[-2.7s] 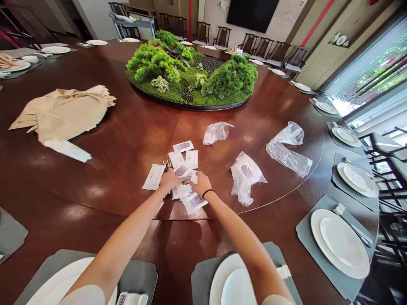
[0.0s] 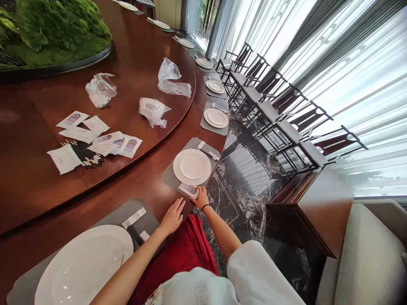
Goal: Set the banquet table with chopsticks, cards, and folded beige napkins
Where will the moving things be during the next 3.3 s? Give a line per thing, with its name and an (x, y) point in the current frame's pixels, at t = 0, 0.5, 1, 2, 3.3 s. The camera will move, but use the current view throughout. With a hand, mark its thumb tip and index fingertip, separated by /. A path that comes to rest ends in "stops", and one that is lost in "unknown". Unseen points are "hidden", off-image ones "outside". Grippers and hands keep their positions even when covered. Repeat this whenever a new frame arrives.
white printed card packet: (107, 140) (107, 140) (107, 140) (113, 133) (211, 126)
left hand: (179, 214)/(184, 202) (184, 203)/(189, 188) (182, 194)/(184, 183) (114, 131)/(99, 133) (208, 122)/(205, 127)
right hand: (192, 199)/(196, 189) (195, 199)/(197, 189) (200, 184)/(201, 184) (168, 126)/(163, 121) (219, 127)/(217, 132)

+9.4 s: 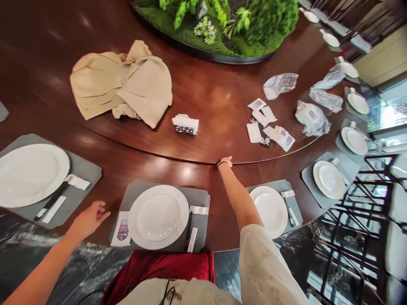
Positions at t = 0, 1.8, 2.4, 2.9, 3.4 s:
beige cloth napkin: (145, 85) (196, 100) (186, 134) (166, 197) hidden
left hand: (108, 210)/(104, 205) (201, 110)/(200, 114) (175, 59)/(154, 32) unknown

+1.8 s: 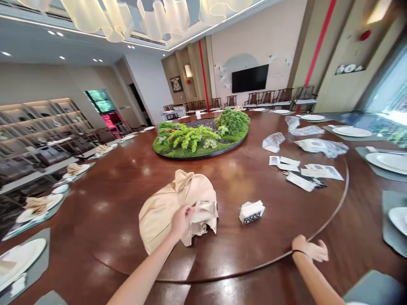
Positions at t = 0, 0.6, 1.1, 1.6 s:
beige cloth napkin: (194, 203) (174, 266) outside hidden
left hand: (197, 214)/(198, 218) (139, 238)/(128, 230) outside unknown

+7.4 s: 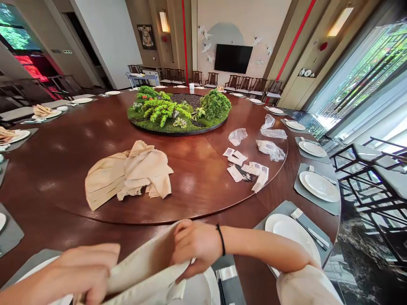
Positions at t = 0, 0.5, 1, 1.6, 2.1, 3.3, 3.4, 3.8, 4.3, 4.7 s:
beige cloth napkin: (149, 271) outside (176, 206) (198, 136) (194, 180) (194, 174) (194, 173) (193, 182) (193, 179) (193, 186)
right hand: (177, 287)/(179, 267) (192, 267)/(224, 237) (214, 154)/(225, 147) (224, 123)/(222, 123) (211, 203)/(209, 204) (211, 194)/(205, 190) (212, 192)/(208, 190) (210, 197)/(209, 197) (199, 203)/(197, 192) (209, 200)/(209, 201)

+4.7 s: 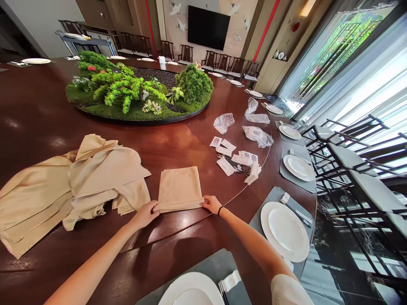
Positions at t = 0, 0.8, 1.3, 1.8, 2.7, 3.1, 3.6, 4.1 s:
beige cloth napkin: (180, 189) (179, 185) (179, 199) (180, 195) (169, 202) (166, 207) (168, 220) (166, 219)
left hand: (159, 209)/(160, 208) (168, 203)/(173, 197) (160, 205)/(161, 200) (177, 208)/(178, 198) (165, 205)/(161, 190) (153, 206)/(156, 198) (160, 228)/(160, 211) (165, 224)/(162, 216)
right hand: (201, 202)/(202, 203) (194, 201)/(189, 193) (201, 196)/(199, 194) (200, 195)/(196, 191) (178, 204)/(174, 201) (159, 232)/(157, 218) (176, 220)/(173, 223) (172, 215)/(171, 216)

